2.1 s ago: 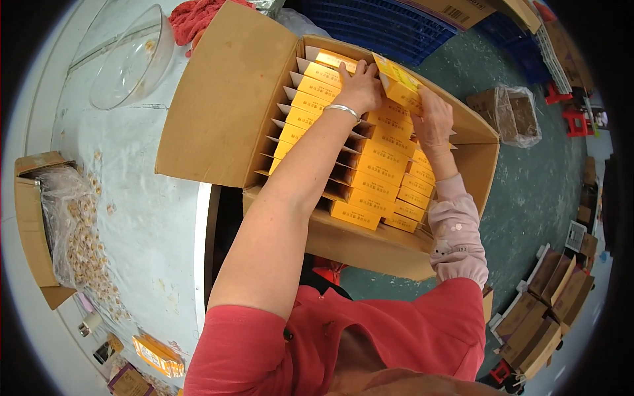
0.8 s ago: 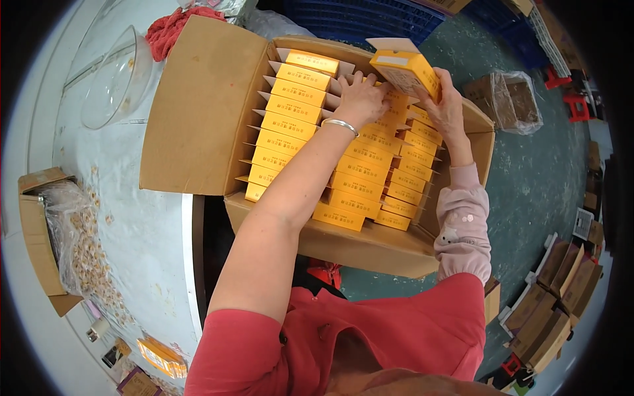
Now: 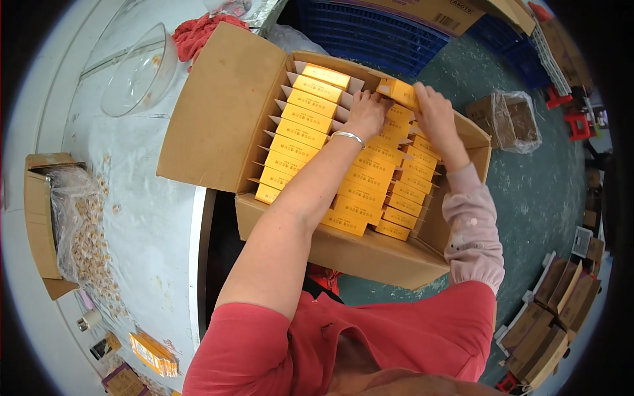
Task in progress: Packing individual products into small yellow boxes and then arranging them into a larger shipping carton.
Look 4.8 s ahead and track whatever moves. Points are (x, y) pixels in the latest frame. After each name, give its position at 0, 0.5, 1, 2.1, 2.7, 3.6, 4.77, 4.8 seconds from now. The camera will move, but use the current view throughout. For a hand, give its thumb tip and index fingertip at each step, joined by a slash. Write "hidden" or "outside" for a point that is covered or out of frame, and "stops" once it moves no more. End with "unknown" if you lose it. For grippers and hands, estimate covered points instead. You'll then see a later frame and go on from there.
small yellow product box: (398, 93) (405, 89) (390, 90) (391, 89) (343, 120) (213, 222) (137, 280) (138, 279)
left hand: (386, 115)/(391, 102) (389, 123)/(391, 103) (389, 121)/(389, 102) (313, 175)/(317, 156) (306, 125)/(284, 85) (177, 204)/(189, 200) (154, 280)/(136, 269) (152, 281)/(135, 270)
right hand: (419, 107)/(420, 92) (418, 99)/(418, 82) (395, 94)/(400, 78) (400, 96)/(406, 77) (375, 104)/(385, 75) (211, 190)/(213, 183) (146, 284)/(125, 280) (150, 283)/(129, 278)

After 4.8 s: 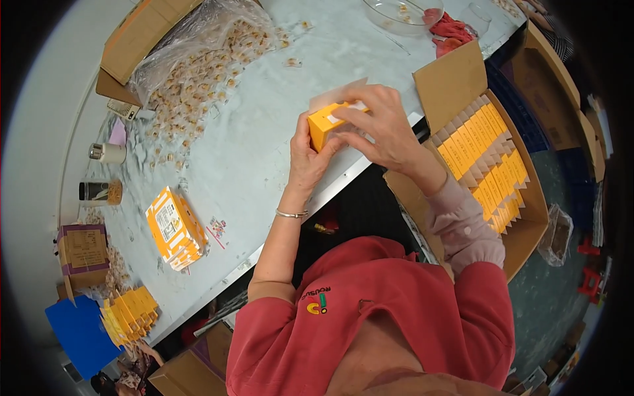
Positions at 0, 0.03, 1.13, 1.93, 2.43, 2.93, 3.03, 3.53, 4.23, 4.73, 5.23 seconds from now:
small yellow product box: (335, 121) (331, 121) (514, 173) (517, 230) (519, 230) (506, 227) (498, 233) (491, 221) (488, 214) (475, 208) (472, 207)
left hand: (346, 137)/(325, 114) (344, 136)/(323, 114) (444, 154)/(446, 140) (465, 208)/(461, 197) (465, 226)/(467, 207) (463, 210)/(454, 210) (457, 208)/(448, 208) (448, 202)/(444, 202) (458, 197)/(454, 198) (452, 216)/(464, 206) (446, 217)/(462, 207)
right hand: (356, 130)/(347, 106) (350, 134)/(340, 110) (516, 201)/(517, 187) (510, 239)/(514, 243) (513, 240)/(518, 240) (504, 248)/(508, 235) (499, 249)/(503, 236) (490, 239)/(495, 222) (486, 224)/(493, 206) (469, 222)/(481, 208) (459, 225)/(477, 204)

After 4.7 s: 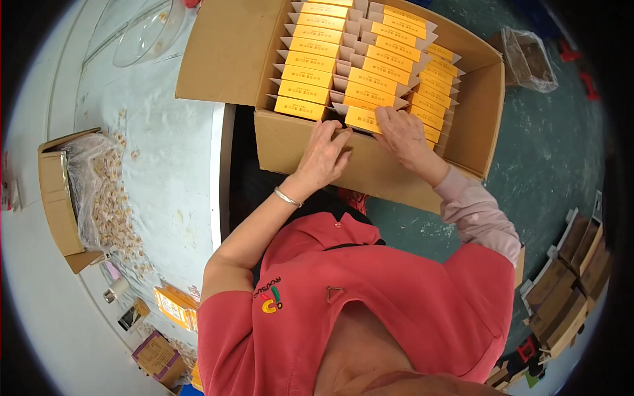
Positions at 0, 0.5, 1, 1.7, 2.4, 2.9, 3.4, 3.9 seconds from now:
left hand: (346, 151)/(350, 132) (342, 157)/(349, 134) (362, 164)/(363, 134) (379, 157)/(374, 125) (367, 161)/(367, 129) (303, 133)/(303, 123) (244, 186)/(246, 179) (233, 214)/(233, 207)
right hand: (381, 135)/(381, 112) (373, 146)/(372, 112) (378, 165)/(388, 125) (394, 147)/(399, 121) (424, 27)/(431, 30) (426, 61)/(429, 63) (378, 24)/(377, 18) (405, 16)/(408, 5)

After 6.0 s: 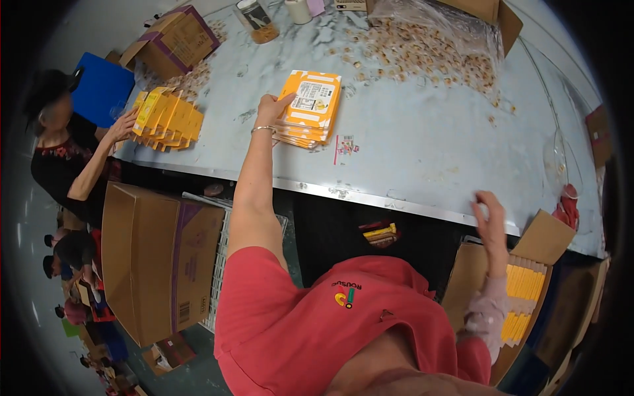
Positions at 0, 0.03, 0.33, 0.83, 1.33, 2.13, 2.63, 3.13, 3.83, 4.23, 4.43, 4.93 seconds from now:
small yellow product box: (311, 97) (314, 96) (307, 87) (376, 122) (416, 139) (429, 155) (433, 155) (436, 147) (440, 150) (437, 151) (432, 165) (381, 150)
left hand: (300, 96)/(283, 99) (299, 94)/(283, 99) (281, 83)/(282, 87) (345, 109)/(346, 97) (403, 125)/(406, 118) (423, 153)/(410, 125) (431, 156)/(416, 129) (428, 142)/(424, 133) (435, 156)/(428, 138) (429, 156)/(422, 138) (427, 153)/(427, 141) (367, 140)/(347, 120)
right hand: (490, 214)/(493, 205) (471, 203)/(473, 194) (389, 143)/(387, 122) (393, 108)/(393, 86) (460, 120)/(464, 98) (452, 139)/(461, 126) (456, 141)/(447, 129) (454, 146)/(459, 136) (451, 147)/(461, 134) (458, 149)/(463, 136) (466, 146)/(456, 136) (423, 59)/(439, 48)

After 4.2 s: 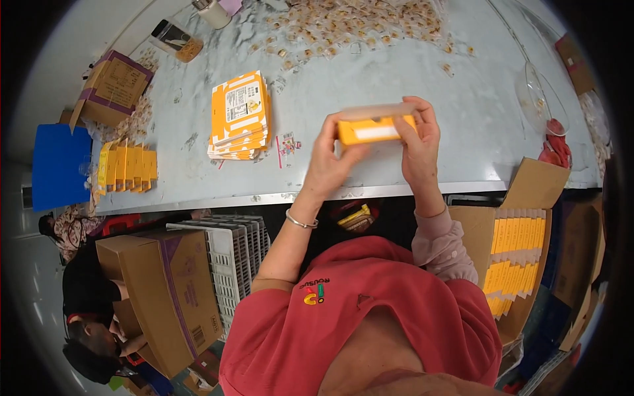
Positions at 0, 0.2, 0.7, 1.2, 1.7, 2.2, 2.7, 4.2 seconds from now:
small yellow product box: (376, 129) (376, 145) (319, 140) (305, 137) (316, 164) (297, 148) stops
left hand: (365, 140)/(355, 119) (364, 136)/(364, 120) (305, 133)/(279, 117) (285, 127)/(270, 117) (281, 154)/(265, 140) (255, 175)/(241, 166) (382, 134)/(383, 109) (374, 72)/(365, 57)
right hand: (402, 119)/(406, 102) (412, 111)/(399, 102) (348, 23)/(364, 6) (338, 54)/(342, 32) (380, 42)/(381, 27) (395, 115)/(396, 95) (391, 124)/(394, 102) (461, 134)/(477, 120)

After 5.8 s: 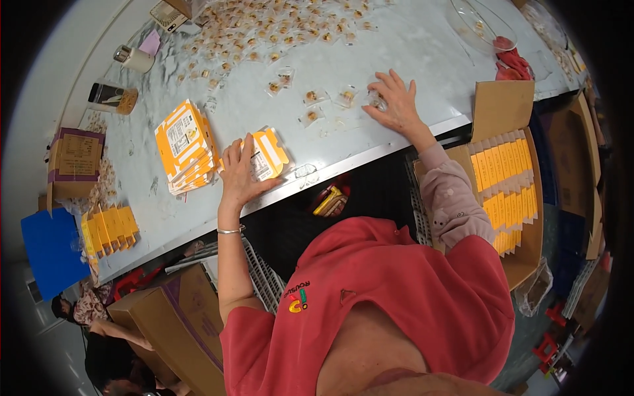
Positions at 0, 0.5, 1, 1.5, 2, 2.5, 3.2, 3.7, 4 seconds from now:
small yellow product box: (258, 158) (258, 158) (262, 156) (264, 148) (279, 125) (304, 99) (281, 104) (303, 122) (308, 129)
left hand: (279, 184)/(249, 137) (273, 182)/(249, 136) (274, 179)/(248, 135) (276, 173)/(245, 129) (288, 150)/(268, 106) (314, 130)/(289, 83) (266, 103)/(242, 84) (285, 115)/(271, 105) (304, 136)/(288, 118)
right hand: (365, 109)/(367, 83) (447, 50)/(438, 40) (340, 66)/(331, 56) (294, 98)/(286, 89) (358, 75)/(354, 68) (346, 57)/(327, 59) (305, 90)/(310, 59) (322, 101)/(328, 88) (331, 98)/(320, 88)

